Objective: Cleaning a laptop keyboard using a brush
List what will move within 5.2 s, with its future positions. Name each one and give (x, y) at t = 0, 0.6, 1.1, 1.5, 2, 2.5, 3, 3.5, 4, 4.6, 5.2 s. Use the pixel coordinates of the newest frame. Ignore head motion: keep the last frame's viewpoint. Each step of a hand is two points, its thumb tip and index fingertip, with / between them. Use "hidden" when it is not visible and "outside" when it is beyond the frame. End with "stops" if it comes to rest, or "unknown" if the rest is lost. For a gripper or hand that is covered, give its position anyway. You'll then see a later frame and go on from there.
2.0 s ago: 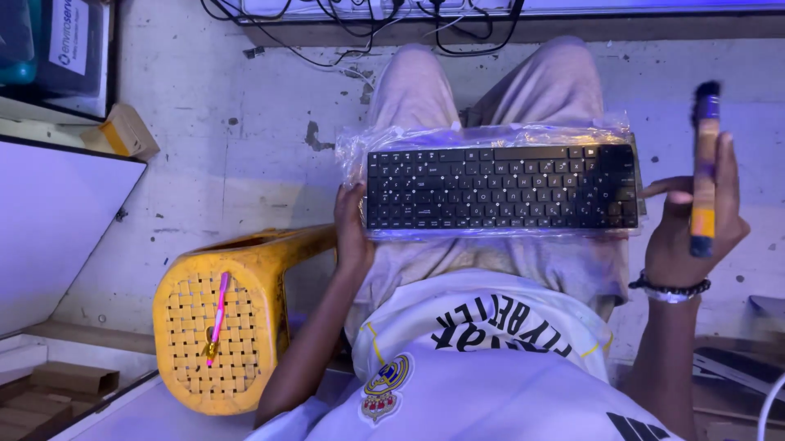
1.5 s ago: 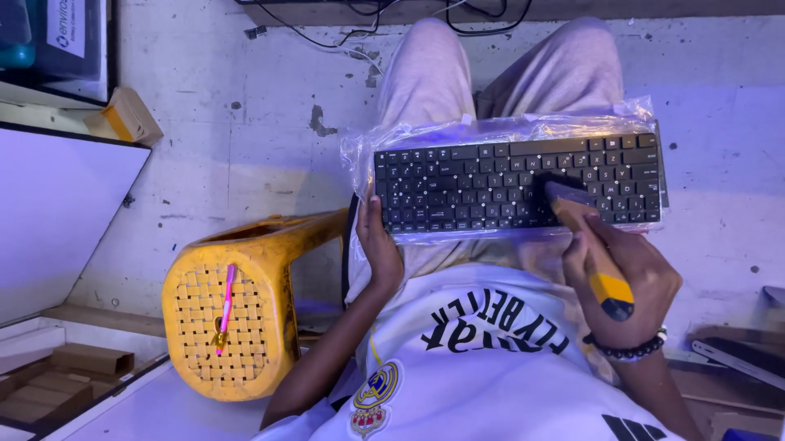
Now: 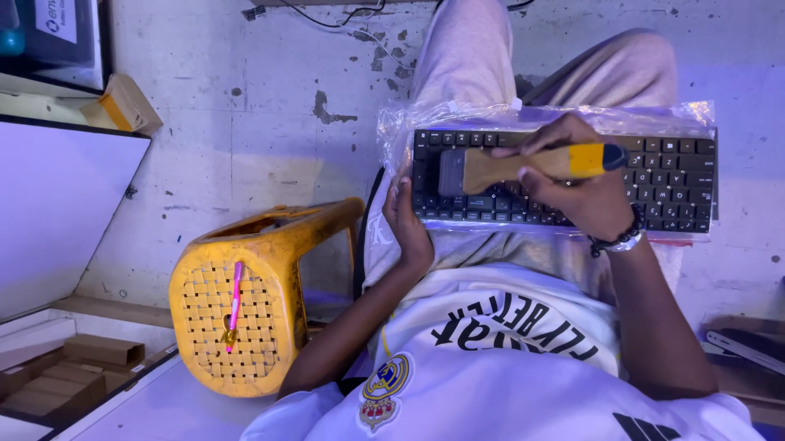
wooden paintbrush with yellow and dark blue handle: (521, 165) (502, 167) (524, 148) (522, 185) (519, 179) (653, 160) (499, 165) (744, 188) (488, 172) (502, 138) (524, 90)
black laptop keyboard with clear plastic sleeve: (564, 180) (557, 176) (554, 177) (553, 176) (553, 173) (579, 184) (584, 187) (558, 174) (544, 170) stops
left hand: (408, 176)/(410, 159) (397, 182)/(402, 174) (405, 171)/(406, 172) (407, 171)/(402, 169) (411, 172)/(402, 164) (436, 166)/(423, 148) (434, 162)/(434, 149) (416, 173)/(409, 162) (405, 173)/(400, 167) stops
right hand: (519, 171)/(533, 154) (496, 178)/(508, 160) (524, 159)/(536, 140) (522, 193)/(529, 170) (514, 174)/(521, 161) (658, 117)/(671, 149) (497, 142)/(508, 153) outside (470, 160)/(489, 155) (495, 141)/(512, 109) (517, 109)/(553, 91)

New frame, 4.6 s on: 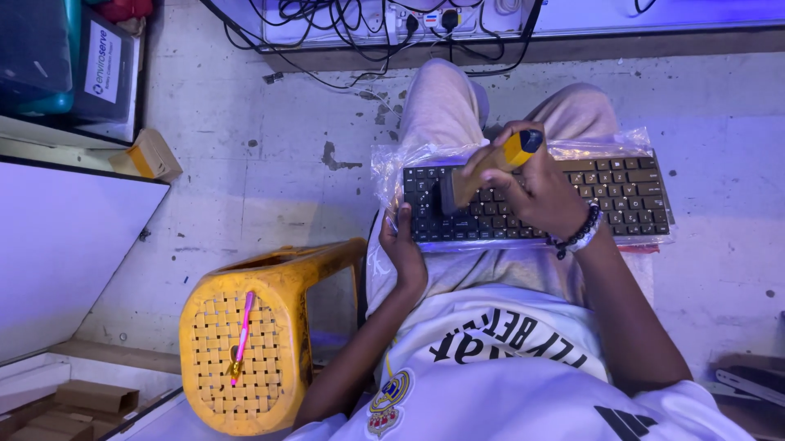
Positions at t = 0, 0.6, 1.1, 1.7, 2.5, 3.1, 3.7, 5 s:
wooden paintbrush with yellow and dark blue handle: (488, 168) (504, 130) (500, 132) (497, 162) (516, 151) (525, 199) (560, 189) (567, 218)
left hand: (408, 203)/(403, 196) (408, 203)/(403, 195) (404, 207)/(407, 209) (392, 216)/(402, 210) (394, 215)/(403, 209) (411, 204)/(406, 204) stops
right hand: (483, 170)/(495, 145) (499, 145)/(526, 130) (503, 137)/(534, 127) (512, 150)/(531, 131) (537, 153)/(561, 139) (543, 183)/(568, 150) (580, 167)/(609, 144) (565, 205)/(608, 192)

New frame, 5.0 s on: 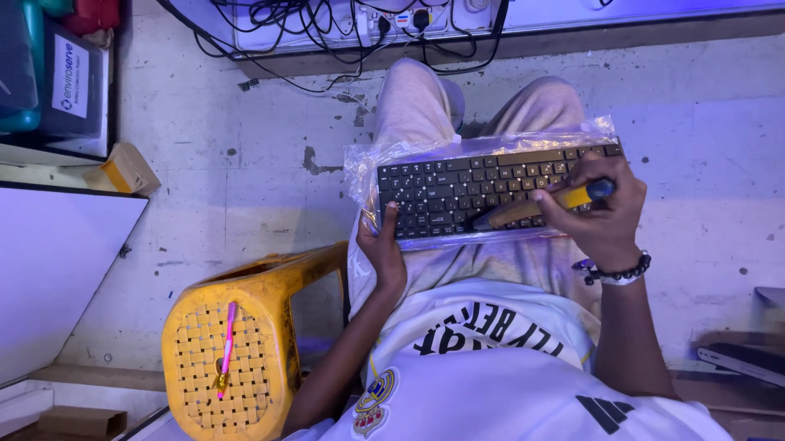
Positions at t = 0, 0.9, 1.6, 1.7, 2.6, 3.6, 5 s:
wooden paintbrush with yellow and dark blue handle: (540, 206) (647, 195) (618, 201) (582, 207) (619, 180) (722, 168) (629, 166)
right hand: (536, 193)/(576, 178) (667, 166)/(706, 164) (624, 178)/(651, 178) (572, 188)/(598, 184) (637, 168)/(702, 162) (748, 150)/outside (653, 152)/(692, 169)

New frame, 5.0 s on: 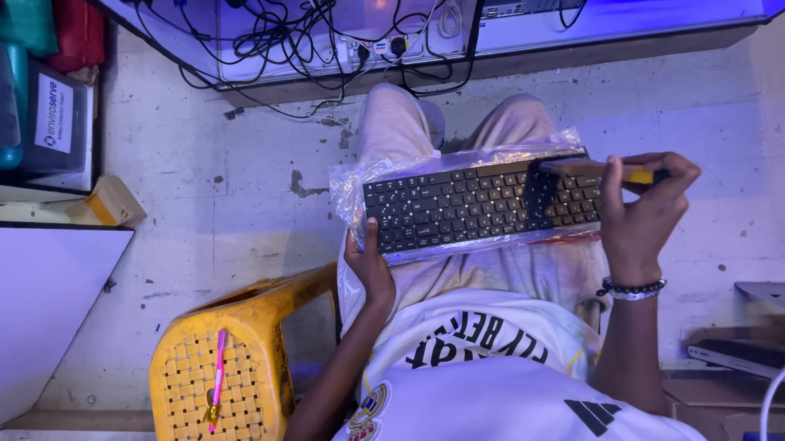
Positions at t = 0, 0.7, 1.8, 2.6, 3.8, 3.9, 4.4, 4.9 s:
wooden paintbrush with yellow and dark blue handle: (599, 170) (567, 196) (558, 186) (535, 184) (517, 160) (514, 171) (509, 174) (471, 206)
right hand: (618, 156)/(654, 169) (581, 195)/(623, 216) (552, 192)/(582, 207) (546, 180)/(573, 131) (533, 153)/(570, 134) (532, 164)/(565, 144) (507, 165)/(551, 152) (470, 213)/(503, 204)

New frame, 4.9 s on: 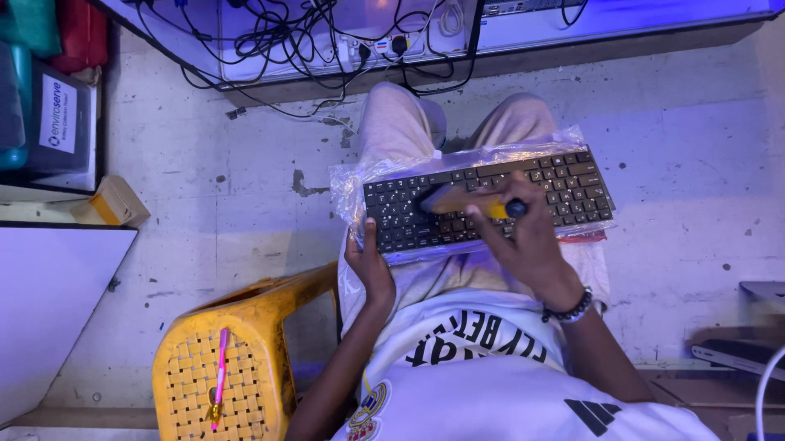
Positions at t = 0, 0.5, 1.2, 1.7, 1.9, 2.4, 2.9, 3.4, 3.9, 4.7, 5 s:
wooden paintbrush with yellow and dark blue handle: (472, 203) (607, 192) (408, 243) (542, 217) (629, 214) (671, 216) (623, 184) (570, 164) (547, 152) (582, 163) (542, 189)
black laptop keyboard with clear plastic sleeve: (486, 202) (483, 201) (486, 203) (498, 206) (509, 206) (518, 207) (489, 200) (455, 198) (437, 201) (459, 196) (496, 202)
left hand: (378, 216)/(373, 212) (370, 221)/(365, 215) (361, 221)/(368, 222) (383, 214)/(382, 211) (391, 209)/(386, 200) (401, 204)/(393, 190) (374, 215)/(365, 203) (347, 232)/(339, 222) (332, 247)/(322, 236) (346, 227)/(345, 217) (379, 207)/(380, 206)
right hand: (471, 211)/(505, 202) (609, 178)/(638, 178) (405, 255)/(429, 251) (542, 210)/(587, 213) (642, 207)/(693, 206) (680, 201)/(737, 208) (627, 165)/(675, 162) (566, 152)/(613, 139) (521, 160)/(521, 171) (557, 167)/(559, 179) (516, 195)/(524, 206)

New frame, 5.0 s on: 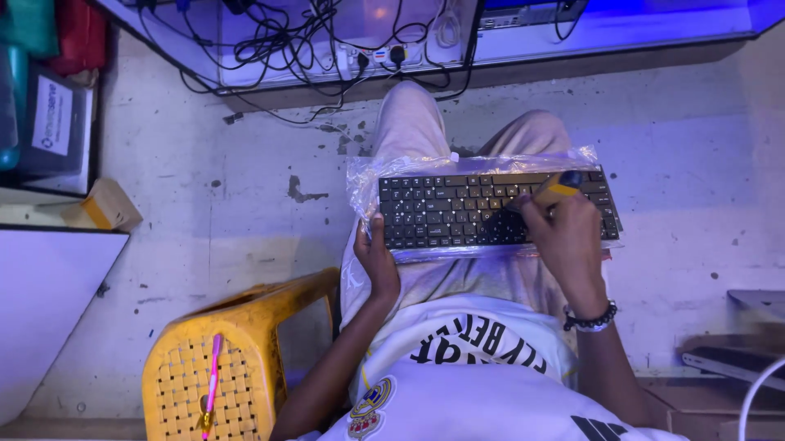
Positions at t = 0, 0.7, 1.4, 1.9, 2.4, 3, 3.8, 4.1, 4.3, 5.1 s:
wooden paintbrush with yellow and dark blue handle: (542, 197) (413, 217) (518, 201) (596, 163) (564, 157) (533, 148) (402, 232) (523, 200) (642, 201) (450, 164)
black laptop keyboard with clear plastic sleeve: (497, 209) (520, 217) (484, 209) (449, 206) (429, 209) (426, 207) (497, 211) (517, 217) (514, 216) (469, 206)
left hand: (381, 214)/(382, 212) (394, 207)/(405, 207) (377, 219)/(369, 213) (343, 238)/(338, 231) (328, 253)/(323, 247) (325, 254)/(318, 246) (377, 216)/(382, 219) (399, 207)/(400, 207) (395, 210)/(392, 199) (356, 225)/(354, 222)
right hand: (517, 203)/(524, 213) (401, 220)/(406, 210) (501, 219)/(500, 209) (574, 172)/(562, 169) (544, 168)/(531, 164) (515, 164)/(509, 161) (403, 241)/(388, 225) (499, 215)/(495, 206) (610, 210)/(601, 202) (437, 185)/(436, 180)

